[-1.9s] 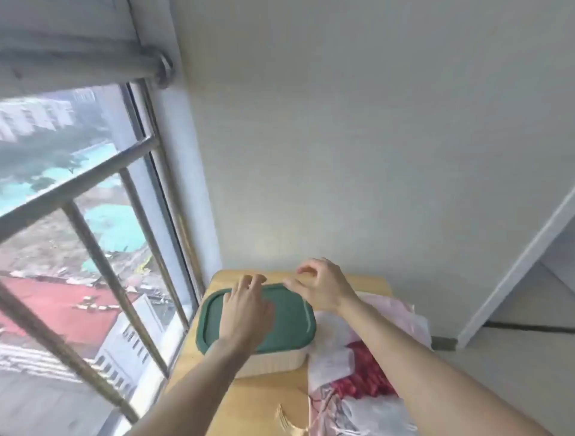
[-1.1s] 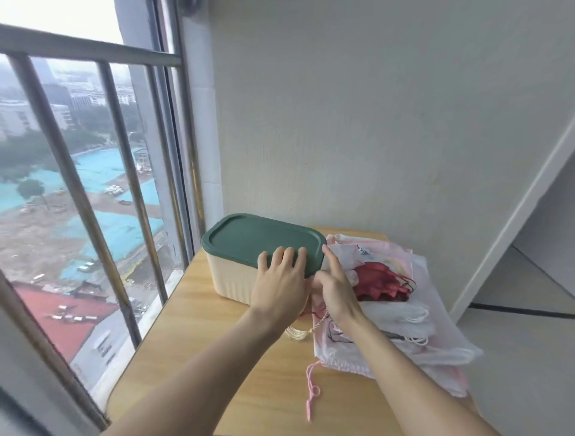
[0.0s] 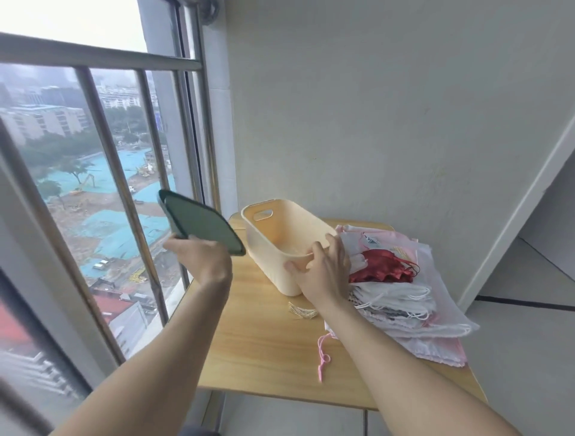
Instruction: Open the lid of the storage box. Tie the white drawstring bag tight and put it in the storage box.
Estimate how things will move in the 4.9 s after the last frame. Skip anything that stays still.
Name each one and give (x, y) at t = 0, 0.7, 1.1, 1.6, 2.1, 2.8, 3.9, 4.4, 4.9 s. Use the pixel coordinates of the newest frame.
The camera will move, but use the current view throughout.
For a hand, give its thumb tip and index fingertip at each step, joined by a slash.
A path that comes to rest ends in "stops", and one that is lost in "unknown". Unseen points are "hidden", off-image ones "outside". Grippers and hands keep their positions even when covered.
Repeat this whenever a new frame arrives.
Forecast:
dark green plastic lid: (199, 224) (206, 265) stops
cream plastic storage box: (284, 245) (271, 235) stops
small white mesh bag with bright pink drawstring: hidden hidden (340, 249) (345, 245) (337, 249) (346, 342) (361, 361) (364, 369) (366, 377)
left hand: (192, 239)/(187, 235) (237, 268)/(229, 255) (279, 267)/(269, 233) (367, 283)/(370, 267) (350, 283)/(351, 269) (346, 299)/(348, 281) (347, 327)/(349, 322) (339, 339)/(335, 337) (339, 321)/(329, 328)
right hand: (286, 262)/(308, 253) (280, 265)/(273, 241) (358, 260)/(354, 248) (368, 247)/(365, 232) (356, 241)/(354, 238) (350, 313)/(354, 303) (350, 331)/(344, 316) (360, 348)/(345, 328) (341, 328)/(335, 330)

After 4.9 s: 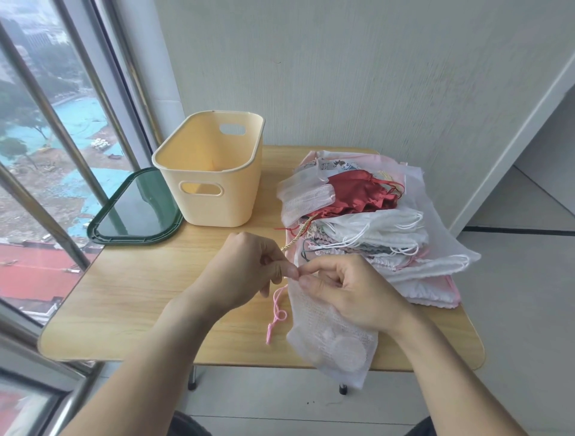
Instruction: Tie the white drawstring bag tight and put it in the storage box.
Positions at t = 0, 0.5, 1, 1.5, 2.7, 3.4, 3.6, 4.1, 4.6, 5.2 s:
small white mesh bag with bright pink drawstring: (332, 334) (305, 312) (321, 318) (306, 294) (274, 211) (264, 243) (260, 244) (288, 273) (288, 272) (296, 286)
left hand: (299, 267)/(285, 276) (295, 240)/(284, 258) (287, 223)/(273, 242) (330, 252)/(312, 225) (292, 224)/(284, 243) (269, 252)/(267, 230) (254, 247)/(256, 221) (275, 258)/(299, 240) (288, 253)/(295, 237) (299, 248)/(302, 247)
right hand: (299, 276)/(293, 278) (296, 271)/(296, 251) (295, 254)/(298, 276) (307, 234)/(309, 242) (310, 239)/(306, 260) (284, 294)/(281, 283) (280, 283)/(277, 282) (282, 259)/(287, 258) (300, 238)/(293, 237) (301, 243)/(298, 227)

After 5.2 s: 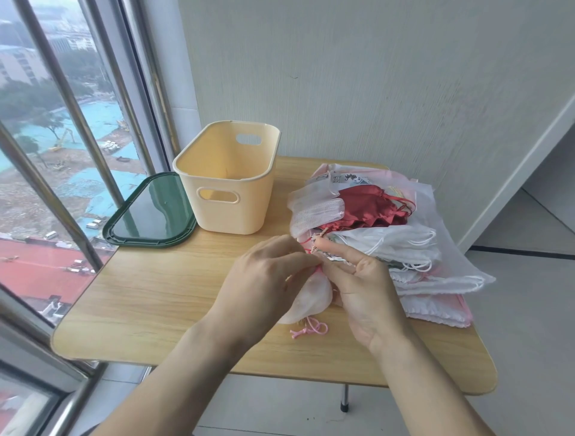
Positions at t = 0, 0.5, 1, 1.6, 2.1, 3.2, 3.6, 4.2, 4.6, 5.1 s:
small white mesh bag with bright pink drawstring: (310, 297) (298, 301) (295, 304) (287, 303) (285, 305) (283, 303) (298, 300) (295, 301) (296, 302) (259, 252)
left hand: (316, 259)/(318, 257) (305, 254)/(306, 258) (298, 259)/(298, 270) (289, 253)/(293, 271) (290, 255)/(293, 274) (290, 256)/(292, 265) (302, 263)/(300, 264) (295, 262)/(307, 254) (299, 257)/(306, 265) (262, 208)/(263, 216)
right hand: (317, 254)/(313, 238) (304, 267)/(310, 245) (305, 260)/(297, 253) (291, 260)/(294, 259) (296, 263)/(294, 260) (291, 268)/(290, 269) (311, 268)/(311, 281) (314, 252)/(320, 250) (321, 236)/(325, 228) (284, 254)/(289, 241)

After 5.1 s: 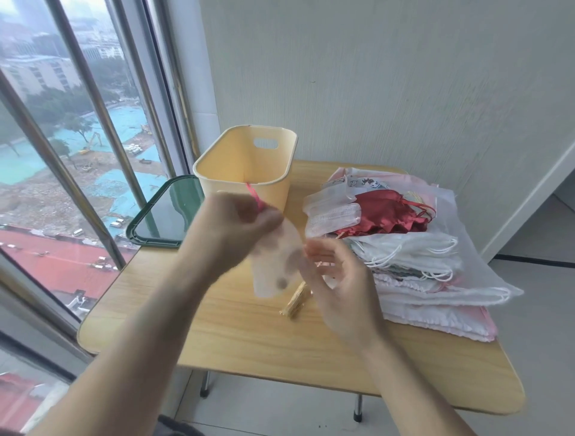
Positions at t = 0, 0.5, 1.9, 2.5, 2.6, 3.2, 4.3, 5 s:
small white mesh bag with bright pink drawstring: (275, 256) (267, 156) hidden hidden hidden hidden hidden hidden
small white mesh bag with pale pink drawstring: (331, 208) (331, 208) (339, 215) (328, 310) (324, 317) (295, 309) (297, 330) (314, 316)
left hand: (279, 212)/(279, 220) (245, 137)/(255, 138) (306, 207)/(314, 212) (345, 270)/(344, 271) (345, 279)/(339, 290) (307, 277)/(324, 266) (340, 290)/(340, 309) (320, 264)/(322, 281)
right hand: (300, 258)/(305, 245) (332, 251)/(332, 244) (360, 251)/(367, 240) (339, 269)/(339, 251) (340, 270)/(340, 256) (341, 278)/(340, 282) (397, 256)/(400, 247) (366, 303)/(346, 312)

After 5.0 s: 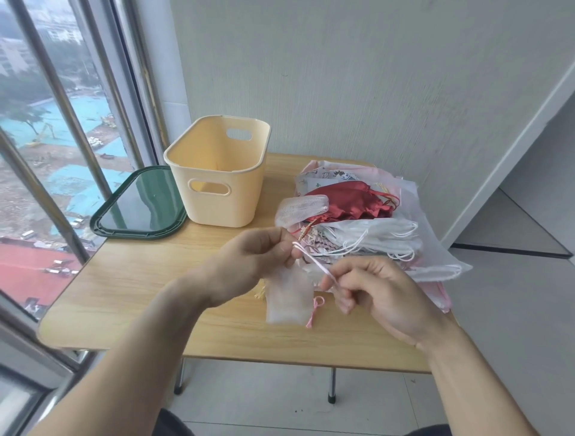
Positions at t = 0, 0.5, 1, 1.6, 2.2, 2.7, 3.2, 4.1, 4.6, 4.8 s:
small white mesh bag with pale pink drawstring: (289, 295) (293, 269) (277, 246) (302, 304) (303, 307) (301, 312) (326, 316) (313, 312) (296, 314) (291, 317)
left hand: (294, 247)/(296, 262) (278, 256)/(292, 264) (271, 247)/(287, 214) (284, 256)/(288, 245) (295, 270)/(297, 269) (311, 269)/(311, 270) (308, 279)/(301, 292) (299, 269)/(297, 288) (287, 271)/(280, 284) (278, 272)/(274, 285)
right hand: (338, 281)/(319, 290) (297, 295)/(284, 295) (291, 289)/(291, 291) (306, 247)/(303, 251) (307, 251)/(300, 256) (303, 258)/(310, 252) (309, 273)/(309, 252) (303, 270)/(301, 263) (288, 267)/(281, 260) (285, 270)/(282, 267)

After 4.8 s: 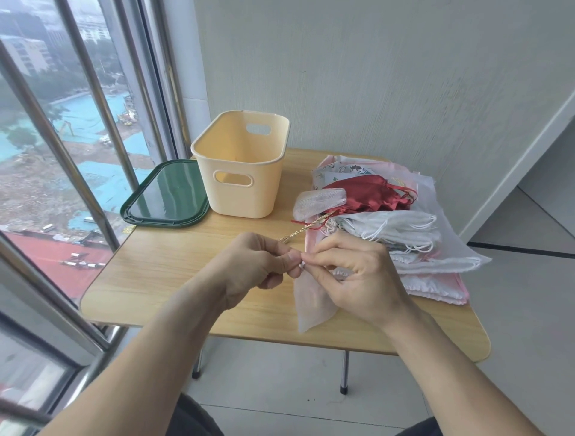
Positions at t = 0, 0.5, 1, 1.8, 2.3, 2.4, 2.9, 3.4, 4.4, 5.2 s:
small white mesh bag with pale pink drawstring: (314, 300) (324, 300) (316, 304) (315, 266) (291, 163) (277, 134) hidden hidden hidden hidden
small white mesh drawstring bag: (319, 202) (319, 202) (319, 202) (319, 202) (319, 202) (319, 202) (319, 202) (319, 202) (317, 243) (286, 266)
left hand: (300, 258)/(297, 271) (310, 253)/(313, 237) (322, 250)/(334, 266) (299, 220)/(301, 234) (275, 123)/(268, 136) (257, 98)/(252, 99) (239, 166)/(234, 164) (331, 151)/(338, 147) (327, 205)/(327, 208) (299, 225)/(294, 234)
right hand: (307, 257)/(305, 253) (320, 246)/(320, 246) (334, 234)/(336, 234) (317, 245)/(309, 242) (340, 228)/(336, 231) (340, 229)/(336, 234) (336, 231)/(332, 237) (335, 228)/(332, 232) (331, 215)/(328, 206) (327, 224)/(313, 244)

